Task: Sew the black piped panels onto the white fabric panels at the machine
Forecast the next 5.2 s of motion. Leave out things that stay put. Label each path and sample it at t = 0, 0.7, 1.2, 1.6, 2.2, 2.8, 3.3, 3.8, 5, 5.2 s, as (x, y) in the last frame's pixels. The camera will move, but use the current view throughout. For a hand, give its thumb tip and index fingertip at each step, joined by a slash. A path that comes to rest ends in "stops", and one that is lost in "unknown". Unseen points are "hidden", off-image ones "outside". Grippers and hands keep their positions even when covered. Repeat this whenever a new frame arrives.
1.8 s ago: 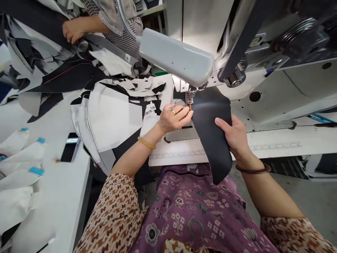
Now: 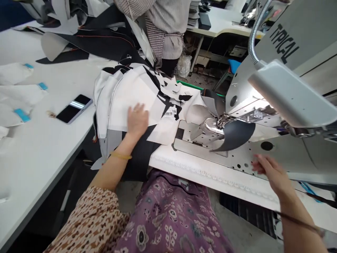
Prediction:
white, grey and black piped fabric panel: (132, 105) (170, 129) (198, 172) (199, 174) (196, 177) (200, 184) (204, 166) (207, 166) (227, 166) (227, 166)
left hand: (151, 115)/(153, 116) (155, 127)/(157, 120) (160, 142)/(157, 138) (168, 145)/(168, 139) (181, 151)/(179, 150) (201, 146)/(198, 144) (212, 118)/(216, 117) (206, 127)/(210, 121) (214, 135)/(224, 132) (213, 136)/(223, 133)
right hand: (255, 155)/(252, 157) (201, 167)/(193, 158) (241, 201)/(247, 205) unknown

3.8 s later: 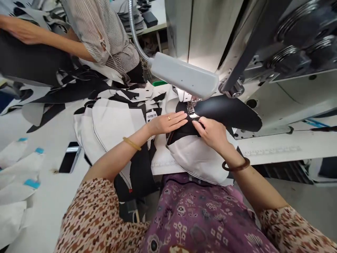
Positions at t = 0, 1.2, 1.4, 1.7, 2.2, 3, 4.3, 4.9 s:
white, grey and black piped fabric panel: (199, 153) (216, 144) (216, 144) (217, 146) (217, 150) (242, 132) (235, 121) (239, 123)
left hand: (177, 120)/(178, 113) (189, 124)/(195, 116) (189, 124)/(195, 118) (187, 125)/(195, 120) (189, 127)/(195, 118) (192, 127)/(196, 124) (195, 120)/(192, 118) (192, 123)/(196, 121)
right hand: (193, 121)/(199, 127) (198, 100)/(195, 99) (198, 99)/(198, 99) (199, 101)/(200, 103) (203, 106)/(205, 106) (215, 140)/(208, 142) (209, 121)/(206, 127) (203, 127)/(203, 133)

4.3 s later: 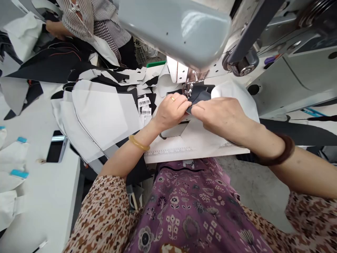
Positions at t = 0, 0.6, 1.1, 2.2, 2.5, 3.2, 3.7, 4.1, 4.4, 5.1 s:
white, grey and black piped fabric panel: (234, 109) (238, 112) (230, 116) (251, 115) (248, 109) (250, 112) (246, 110) (247, 117) (238, 126) (250, 121)
left hand: (190, 108)/(186, 106) (186, 111)/(191, 110) (186, 111)/(185, 113) (186, 110)/(191, 109) (188, 113)/(193, 109) (189, 107)/(189, 104) (185, 110)/(190, 108) (184, 107)/(185, 108) (188, 111)/(185, 114) (189, 107)/(185, 110)
right hand: (205, 110)/(202, 116) (198, 115)/(198, 123) (195, 122)/(198, 123) (196, 121)/(196, 128) (206, 119)/(205, 127) (206, 108)/(200, 110) (201, 115)/(199, 122) (202, 121)/(201, 124) (206, 130)/(208, 129) (220, 117)/(213, 115)

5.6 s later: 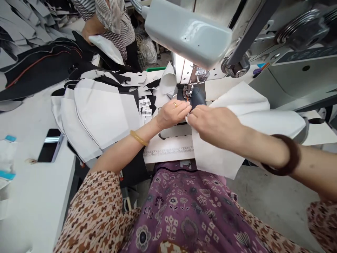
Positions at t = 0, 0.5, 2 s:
white, grey and black piped fabric panel: (237, 121) (237, 119) (231, 126)
left hand: (189, 110)/(190, 109) (186, 112)/(192, 109) (181, 109)/(187, 104)
right hand: (203, 118)/(198, 122) (209, 121)/(205, 126) (188, 116)/(184, 108)

